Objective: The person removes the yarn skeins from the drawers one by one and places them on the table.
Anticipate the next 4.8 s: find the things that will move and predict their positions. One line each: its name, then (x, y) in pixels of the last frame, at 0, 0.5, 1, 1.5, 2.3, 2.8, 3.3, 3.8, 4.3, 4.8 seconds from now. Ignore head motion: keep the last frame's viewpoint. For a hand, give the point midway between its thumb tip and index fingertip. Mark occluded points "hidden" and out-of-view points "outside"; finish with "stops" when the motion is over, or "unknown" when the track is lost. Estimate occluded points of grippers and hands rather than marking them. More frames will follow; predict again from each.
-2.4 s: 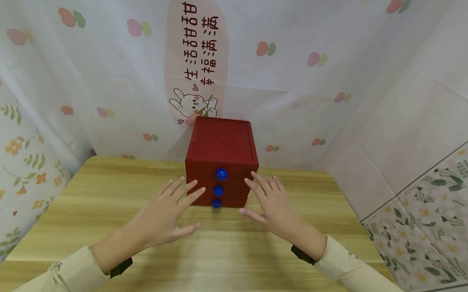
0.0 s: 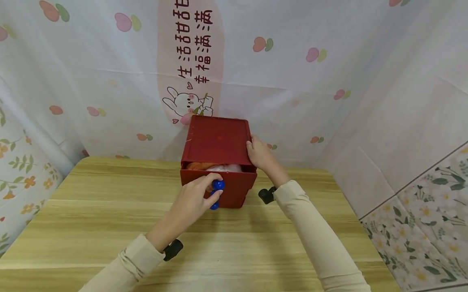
red top drawer with blue knob: (219, 178) (219, 183) (219, 189) (219, 193) (218, 197) stops
orange yarn skein: (199, 166) (199, 166) (199, 166) (199, 166) (199, 166) (199, 166) (199, 166) (212, 188) stops
left hand: (224, 188) (225, 196) (225, 204) (224, 212) (224, 223) (223, 225) (213, 198) (212, 189) (215, 193) (212, 195)

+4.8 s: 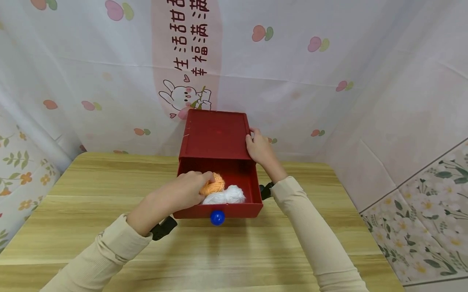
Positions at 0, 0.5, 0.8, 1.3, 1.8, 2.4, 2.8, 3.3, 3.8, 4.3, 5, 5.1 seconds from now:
orange yarn skein: (211, 185) (212, 187) (210, 186) (196, 174) (162, 178) (156, 202) (157, 207) (159, 206) (164, 196) stops
left hand: (211, 192) (210, 194) (208, 191) (196, 178) (165, 176) (158, 197) (157, 203) (157, 201) (157, 186) (182, 173) (220, 193) (222, 193)

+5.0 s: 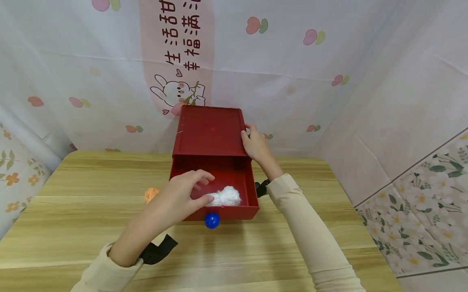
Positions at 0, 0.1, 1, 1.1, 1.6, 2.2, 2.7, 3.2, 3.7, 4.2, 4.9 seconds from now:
white yarn skein: (222, 198) (222, 198) (221, 198) (220, 198) (219, 191) (188, 169) (144, 175) (128, 191) (128, 204) (133, 207) (133, 207)
left hand: (214, 191) (217, 191) (216, 200) (216, 200) (216, 192) (184, 168) (139, 174) (125, 191) (125, 203) (131, 206) (144, 207)

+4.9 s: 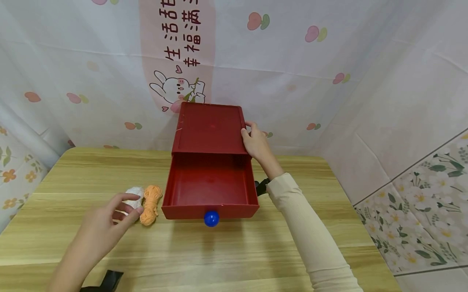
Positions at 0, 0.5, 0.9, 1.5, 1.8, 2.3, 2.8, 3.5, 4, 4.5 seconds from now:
red top drawer with blue knob: (211, 193) (211, 193) (211, 193) (211, 193) (211, 188) (212, 179) (212, 168) (211, 163) stops
left hand: (143, 205) (194, 233) (217, 226) (218, 222) (218, 213) (218, 193) (217, 175) (216, 168) (210, 176) (214, 185)

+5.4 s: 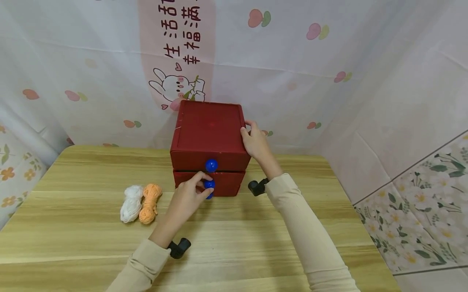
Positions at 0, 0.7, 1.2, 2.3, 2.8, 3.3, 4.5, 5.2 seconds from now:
red middle drawer with blue knob: (210, 180) (209, 188) (209, 194) (208, 202) stops
plump green yarn skein: hidden (190, 185) (190, 185) (190, 185) (190, 185) (190, 185) (199, 190) (199, 190)
left hand: (215, 186) (214, 203) (213, 213) (214, 231) (214, 235) (206, 208) (204, 194) (203, 188)

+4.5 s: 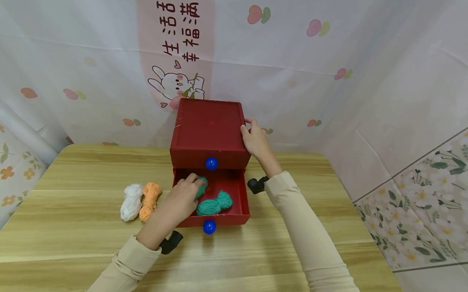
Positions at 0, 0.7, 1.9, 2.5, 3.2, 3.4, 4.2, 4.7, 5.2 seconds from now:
plump green yarn skein: (199, 187) (199, 188) (98, 198) (107, 202) (116, 201) stops
left hand: (204, 193) (203, 186) (97, 199) (105, 208) (115, 207) (114, 206) (180, 196) (212, 200) (217, 205)

